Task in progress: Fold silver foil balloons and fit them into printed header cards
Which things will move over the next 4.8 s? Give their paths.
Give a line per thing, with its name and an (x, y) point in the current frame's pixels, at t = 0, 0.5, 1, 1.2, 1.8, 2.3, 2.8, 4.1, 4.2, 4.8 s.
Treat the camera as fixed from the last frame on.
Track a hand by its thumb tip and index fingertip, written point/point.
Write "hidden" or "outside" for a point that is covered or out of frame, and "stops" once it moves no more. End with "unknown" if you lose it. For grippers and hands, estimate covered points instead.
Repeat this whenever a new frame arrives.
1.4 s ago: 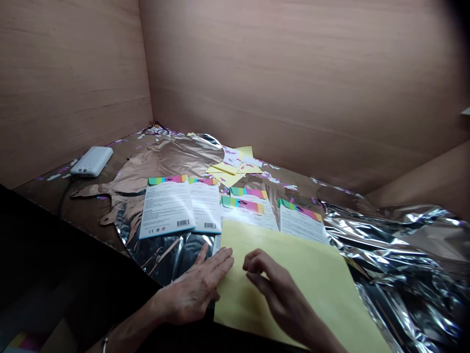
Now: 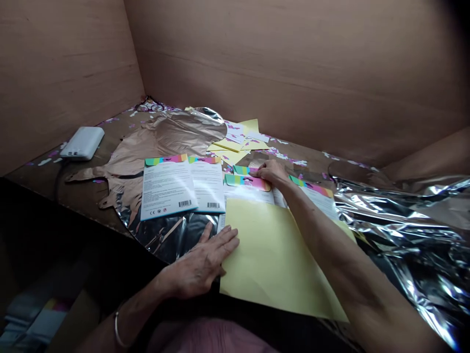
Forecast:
large yellow sticker backing sheet: (275, 257) (291, 258) (301, 260) (309, 263) (304, 260) (303, 258) (302, 262) (247, 227) stops
left hand: (217, 267)/(240, 240) (223, 231)/(217, 218) (246, 256)/(240, 240) (239, 249)/(237, 233) (243, 306)/(240, 246) (240, 298)/(240, 246) (242, 300)/(241, 246) (233, 257)/(237, 244) stops
right hand: (251, 172)/(258, 175) (297, 242)/(295, 224) (293, 255)/(291, 238) (260, 273)/(250, 266) (241, 275)/(233, 278) (236, 270)/(231, 277) (243, 277)/(251, 291) (198, 163)/(203, 163) stops

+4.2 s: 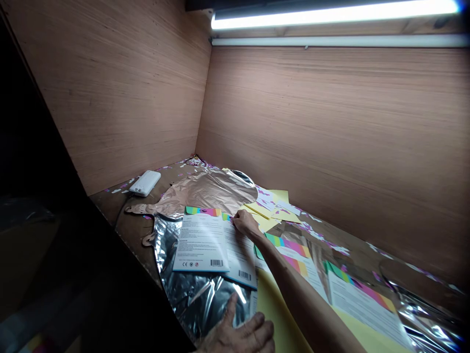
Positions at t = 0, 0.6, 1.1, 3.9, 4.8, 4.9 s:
large yellow sticker backing sheet: (283, 319) (283, 320) outside hidden hidden hidden
left hand: outside/(272, 341) outside/(271, 340) outside/(280, 342) (212, 246)/(216, 239) (302, 301)/(303, 292) (301, 300)/(301, 292)
right hand: (231, 219)/(235, 219) (232, 222)/(236, 221) (231, 216)/(236, 220) (393, 339)/(381, 330) (266, 225)/(261, 227) (262, 225)/(260, 227)

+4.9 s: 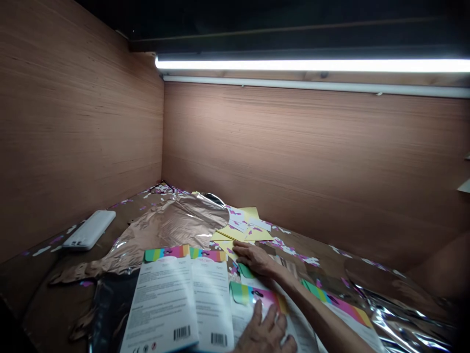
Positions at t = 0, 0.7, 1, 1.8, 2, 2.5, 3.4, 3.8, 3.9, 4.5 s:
narrow yellow sheet with barcode stickers: (229, 246) (232, 238) (231, 219) (282, 310) (301, 323) (325, 349) (322, 246) (324, 252) (325, 253) (329, 266)
left hand: (291, 352)/(290, 339) outside/(293, 346) outside/(291, 345) (223, 252)/(243, 246) (216, 242)/(235, 239) (226, 248)/(235, 250) (254, 270)/(255, 287) (257, 276)/(257, 292) (258, 278)/(257, 293) (259, 284)/(257, 299)
right hand: (237, 258)/(235, 260) (235, 243)/(237, 241) (236, 210)/(239, 207) outside/(353, 347) outside outside (366, 270)/(352, 264) unknown

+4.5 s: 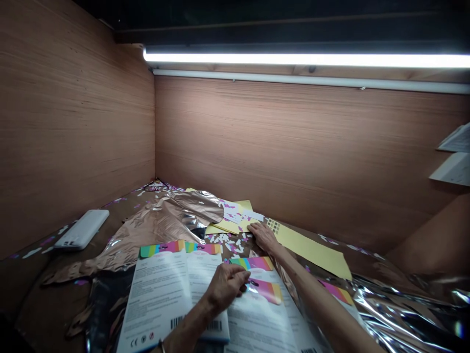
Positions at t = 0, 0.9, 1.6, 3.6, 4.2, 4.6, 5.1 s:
large yellow sticker backing sheet: (236, 218) (228, 216) (228, 216) outside outside outside outside
left hand: (251, 273)/(249, 287) (249, 275)/(249, 287) (250, 275)/(248, 287) (171, 323)/(160, 324) (120, 308)/(105, 333) outside outside/(258, 352)
right hand: (250, 236)/(249, 229) (248, 219)/(249, 214) (251, 211)/(253, 206) (313, 333)/(303, 322) outside outside outside

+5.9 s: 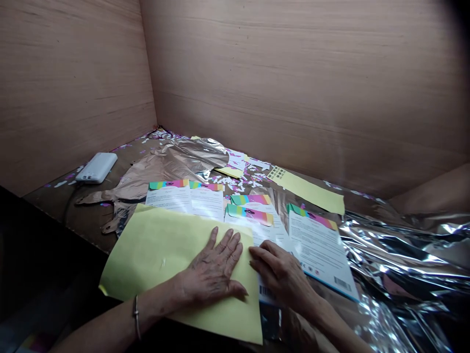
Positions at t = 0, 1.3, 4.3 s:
large yellow sticker backing sheet: (185, 267) (185, 266) (162, 243)
right hand: (255, 259)/(250, 256) (256, 253)/(256, 260) (164, 190)/(175, 180)

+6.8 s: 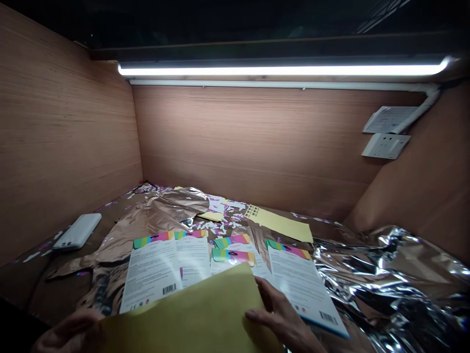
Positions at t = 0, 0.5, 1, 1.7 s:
large yellow sticker backing sheet: (195, 319) (261, 256) (266, 224) (263, 226)
right hand: (252, 312)/(240, 280) (296, 242)/(298, 236) (276, 208)/(277, 209) (189, 253)/(186, 244)

